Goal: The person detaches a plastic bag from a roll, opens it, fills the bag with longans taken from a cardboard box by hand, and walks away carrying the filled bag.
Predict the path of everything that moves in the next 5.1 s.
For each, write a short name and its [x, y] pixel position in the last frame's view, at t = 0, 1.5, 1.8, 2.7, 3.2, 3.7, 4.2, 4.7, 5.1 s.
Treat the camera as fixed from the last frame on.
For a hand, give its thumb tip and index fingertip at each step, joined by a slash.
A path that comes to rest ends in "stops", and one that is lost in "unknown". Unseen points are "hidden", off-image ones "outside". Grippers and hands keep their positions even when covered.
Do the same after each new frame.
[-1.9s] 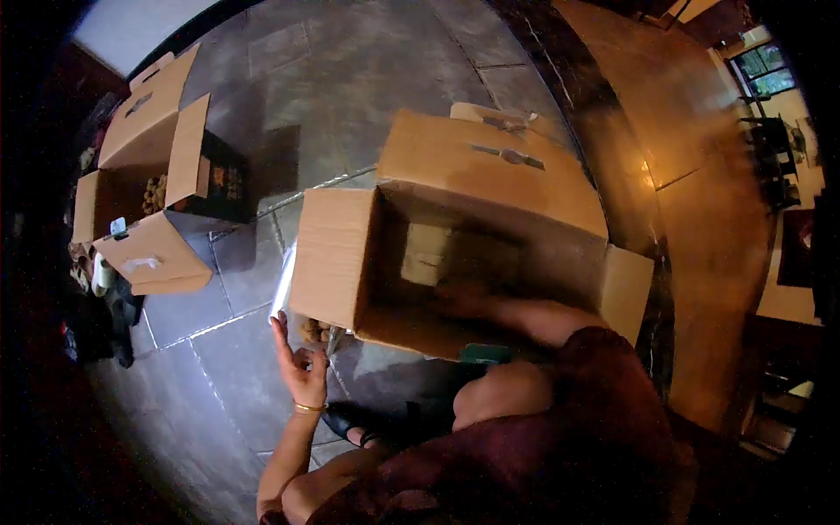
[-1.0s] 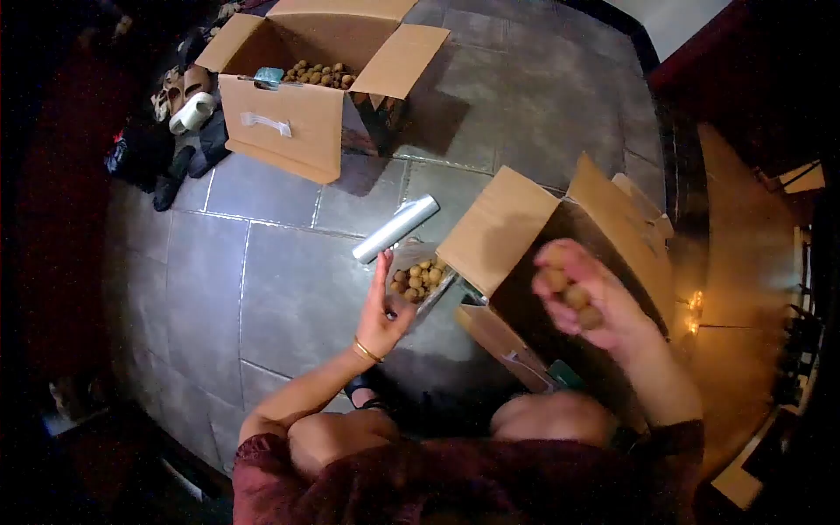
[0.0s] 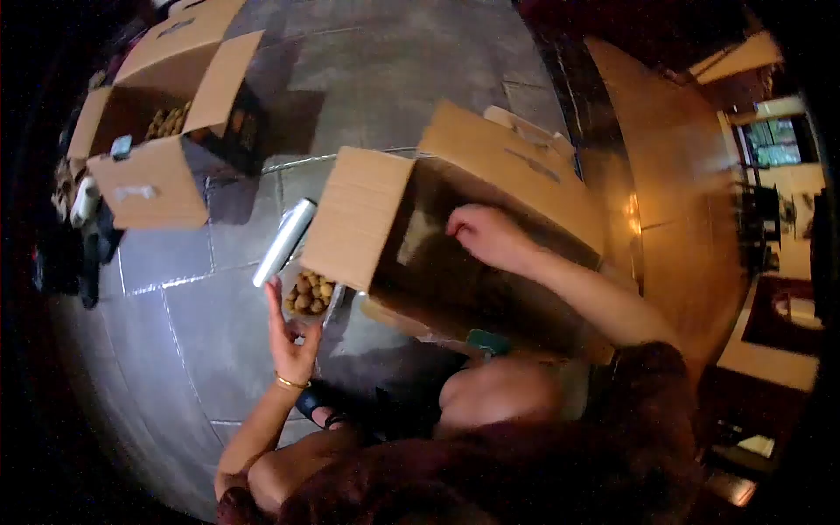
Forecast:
handful of brown longans: hidden hidden hidden hidden hidden [428, 277] [303, 299] hidden hidden
left hand: [312, 325]/[263, 283] [322, 319]/[281, 276] [318, 320]/[283, 276] [317, 319]/[275, 274] [313, 321]/[270, 278] [312, 324]/[260, 283] [312, 328]/[261, 288] [311, 323]/[269, 283] [315, 318]/[276, 280]
right hand: [462, 236]/[453, 232] [462, 293]/[452, 281] [467, 306]/[459, 293] [460, 310]/[463, 298] [461, 312]/[461, 302] [393, 244]/[387, 260] [298, 298]/[300, 282] [482, 267]/[482, 267] [480, 268]/[478, 263]

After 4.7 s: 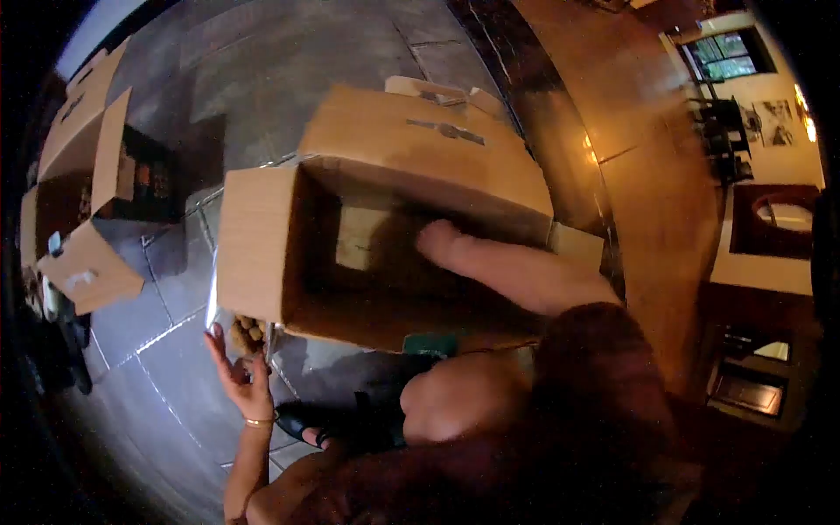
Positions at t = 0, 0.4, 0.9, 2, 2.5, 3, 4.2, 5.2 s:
clear plastic bag of longans: [249, 336] [252, 339] [251, 336] [250, 330] [250, 330] [252, 329] [230, 309] [250, 336]
right hand: [429, 249]/[429, 249] [430, 248]/[428, 243] [427, 283]/[430, 256] [431, 295]/[442, 293] [430, 296]/[434, 286] [441, 292]/[440, 285] [217, 381]/[210, 369] [441, 258]/[438, 257]

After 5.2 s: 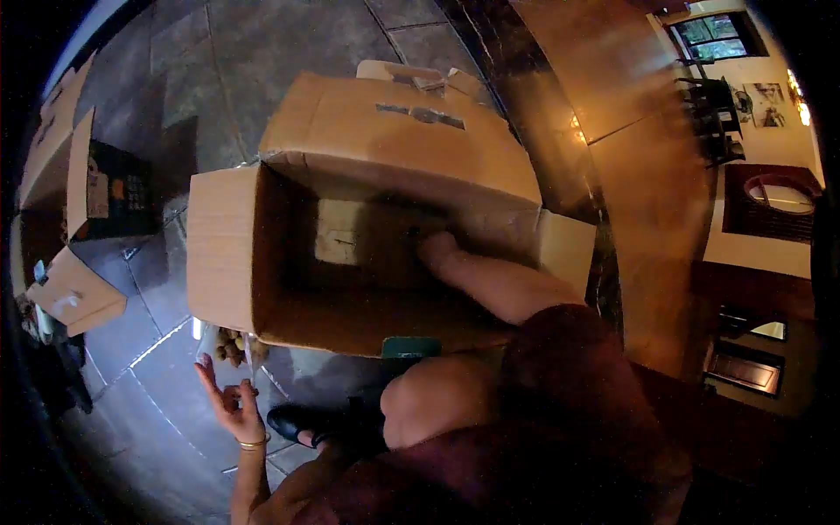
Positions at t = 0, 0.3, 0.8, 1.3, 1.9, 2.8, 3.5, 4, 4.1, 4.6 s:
clear plastic bag of longans: [234, 348] [233, 345] [226, 352] [228, 364] [203, 333] hidden hidden hidden hidden hidden
left hand: [242, 385]/[195, 364] [244, 384]/[197, 361] [244, 384]/[193, 366] [240, 383]/[192, 364] [232, 366]/[214, 345] unknown
right hand: [428, 249]/[425, 249] [411, 257]/[408, 246] [196, 382]/[181, 368] [212, 325]/[188, 318] [230, 361]/[227, 357] unknown

